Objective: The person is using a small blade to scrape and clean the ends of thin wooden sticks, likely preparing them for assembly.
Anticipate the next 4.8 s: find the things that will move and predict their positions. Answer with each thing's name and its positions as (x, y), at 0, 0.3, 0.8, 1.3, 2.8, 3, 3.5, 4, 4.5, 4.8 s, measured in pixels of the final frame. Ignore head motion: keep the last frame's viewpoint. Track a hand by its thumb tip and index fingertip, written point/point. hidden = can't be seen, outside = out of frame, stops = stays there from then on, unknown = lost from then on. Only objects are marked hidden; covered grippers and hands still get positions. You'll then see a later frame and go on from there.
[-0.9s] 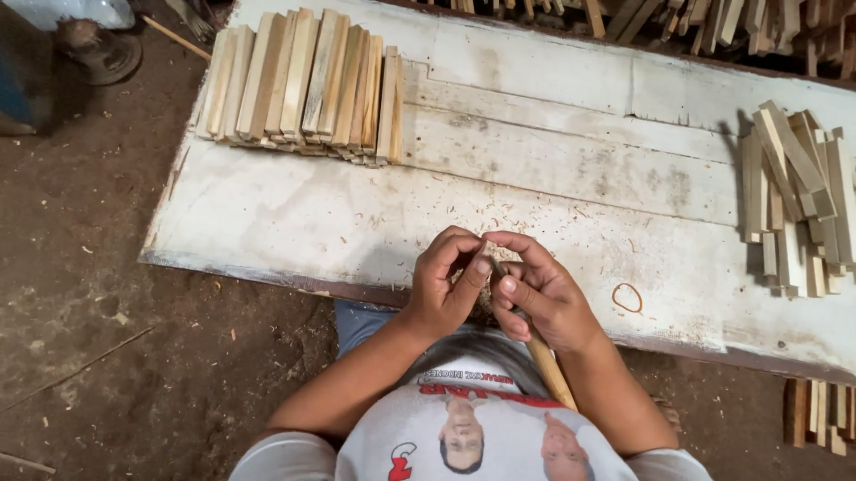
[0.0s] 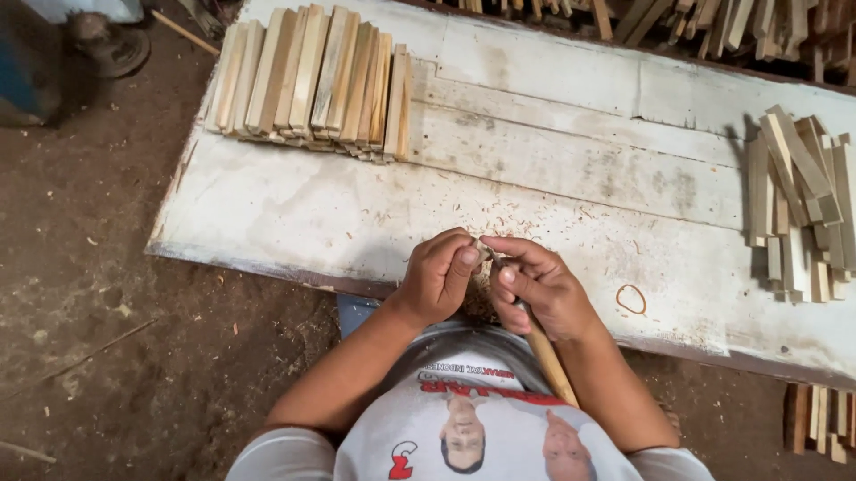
knife with long wooden handle: (542, 350) (568, 339) (575, 337) (559, 337) (536, 352) stops
thin pale wooden stick: (477, 251) (423, 262) (476, 264) (472, 246) (472, 255) (472, 254) (458, 250) (470, 251) stops
left hand: (465, 242)/(473, 270) (388, 233)/(444, 280) (427, 258)/(468, 231) (480, 260)/(485, 220) (473, 258)/(466, 251) (472, 259)/(467, 248) (458, 254)/(453, 247) (470, 260)/(465, 246) (461, 253)/(458, 244) (468, 257)/(467, 245)
right hand: (505, 274)/(489, 241) (547, 248)/(537, 214) (538, 248)/(537, 219) (533, 247)/(521, 204) (494, 279)/(480, 245) (494, 267)/(478, 240) (502, 271)/(487, 234) (489, 281)/(478, 241) (486, 272)/(470, 242) (494, 272)/(474, 232)

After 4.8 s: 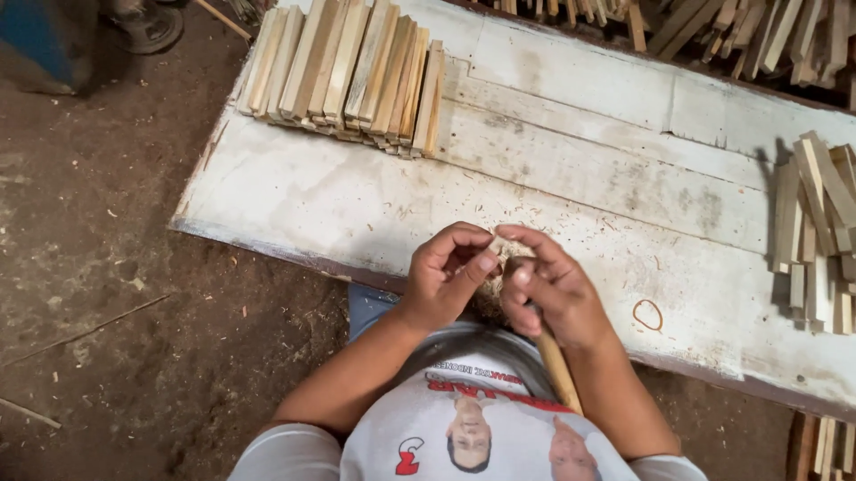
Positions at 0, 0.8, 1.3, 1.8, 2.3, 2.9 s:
knife with long wooden handle: (551, 353) (549, 354) (559, 333) (500, 273) (451, 167) (463, 169)
thin pale wooden stick: (494, 250) (489, 249) (485, 272) (422, 214) (398, 51) (428, 83)
left hand: (492, 257)/(491, 246) (476, 246)/(489, 254) (475, 270)/(487, 277) (385, 162)/(403, 157) (418, 111)/(390, 71) (404, 114)/(403, 93)
right hand: (517, 274)/(500, 233) (513, 274)/(498, 240) (538, 243)/(530, 214) (436, 207)/(436, 165) (401, 38)/(418, 29) (409, 54)/(431, 33)

